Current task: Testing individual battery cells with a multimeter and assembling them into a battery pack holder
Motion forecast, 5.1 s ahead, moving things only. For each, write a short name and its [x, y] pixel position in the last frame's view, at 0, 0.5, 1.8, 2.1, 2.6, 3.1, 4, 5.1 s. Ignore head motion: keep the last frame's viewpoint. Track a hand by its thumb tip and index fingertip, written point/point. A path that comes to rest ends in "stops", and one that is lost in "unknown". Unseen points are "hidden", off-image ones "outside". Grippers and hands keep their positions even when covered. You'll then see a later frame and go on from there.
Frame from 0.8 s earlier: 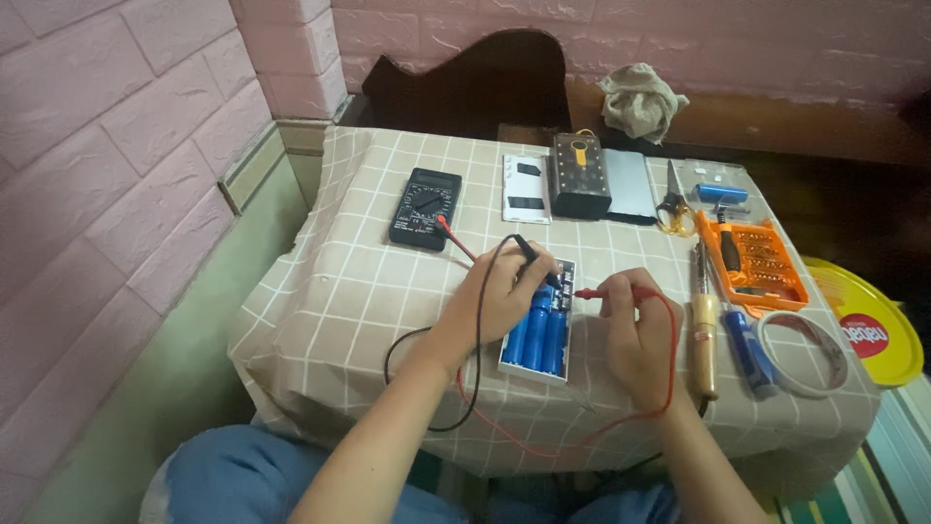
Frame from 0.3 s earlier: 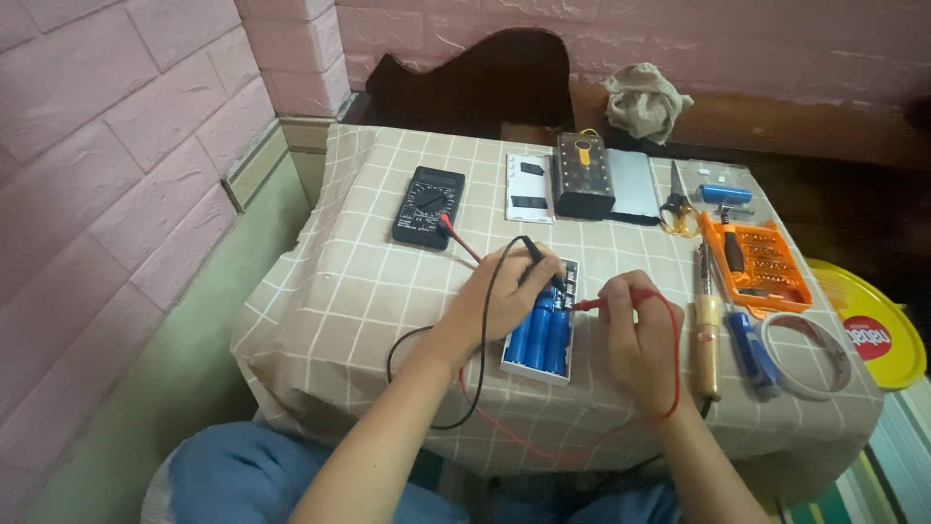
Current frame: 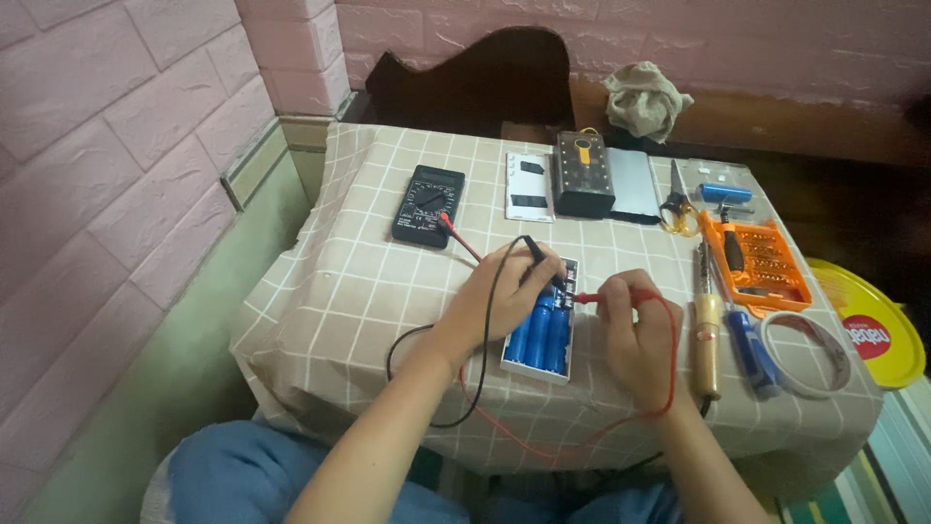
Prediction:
black digital multimeter: [429, 205] [429, 205] [429, 205] [429, 205] [429, 205] [429, 205] [432, 196] [404, 168]
black test probe with lead: [543, 263] [542, 263] [532, 265] [554, 261] [573, 246] [594, 245] [583, 245] [582, 247]
red test probe with lead: [602, 298] [603, 298] [641, 272] [622, 255] [620, 266] [615, 264] [607, 263] [600, 261]
left hand: [558, 260]/[554, 284] [556, 256]/[549, 286] [556, 262]/[564, 258] [556, 282]/[570, 251] [562, 300]/[574, 239] [516, 248]/[533, 206] [437, 187]/[430, 160] [401, 203]/[397, 153]
right hand: [615, 274]/[596, 303] [622, 272]/[603, 301] [620, 273]/[603, 254] [584, 285]/[577, 245] [578, 287]/[567, 261] [576, 300]/[570, 272] [548, 297]/[564, 260] [556, 293]/[568, 260]

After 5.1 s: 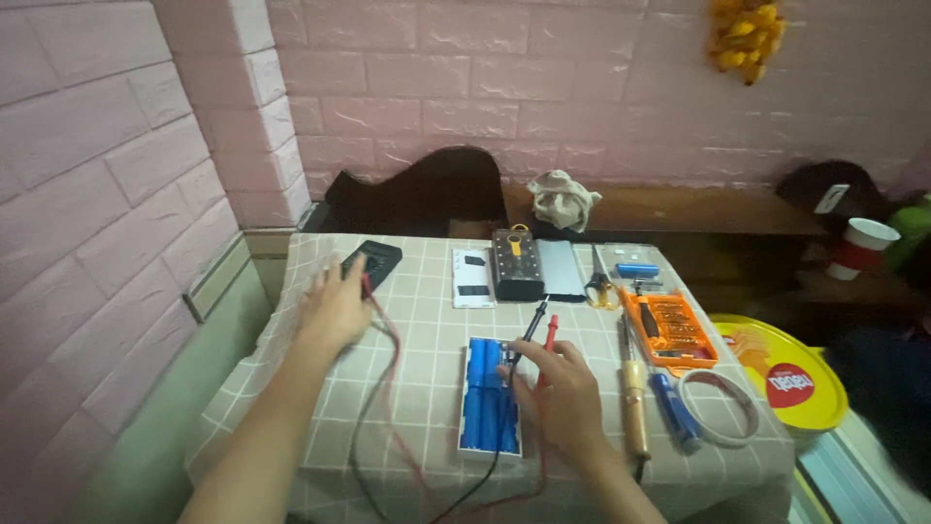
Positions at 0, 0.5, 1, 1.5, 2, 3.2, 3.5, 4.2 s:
black test probe with lead: [532, 326] [542, 314] [527, 307] [422, 311] [395, 321] [464, 416] [464, 416] hidden
red test probe with lead: [550, 338] [554, 320] [555, 313] [437, 304] [410, 325] [479, 429] [479, 429] hidden
crumpled beige cloth: [561, 201] [561, 201] [561, 201] [561, 201] [561, 201] [561, 201] [680, 191] [784, 404]
left hand: [365, 301]/[359, 257] [545, 368]/[535, 337] [545, 373]/[533, 371] [421, 345]/[411, 350] [394, 352]/[364, 362] unknown
right hand: [504, 374]/[511, 343] [531, 363]/[529, 332] [528, 365]/[528, 325] [525, 356]/[543, 309] [527, 359]/[532, 323] [615, 282]/[641, 259] [657, 227]/[706, 189] [757, 396]/[781, 356]

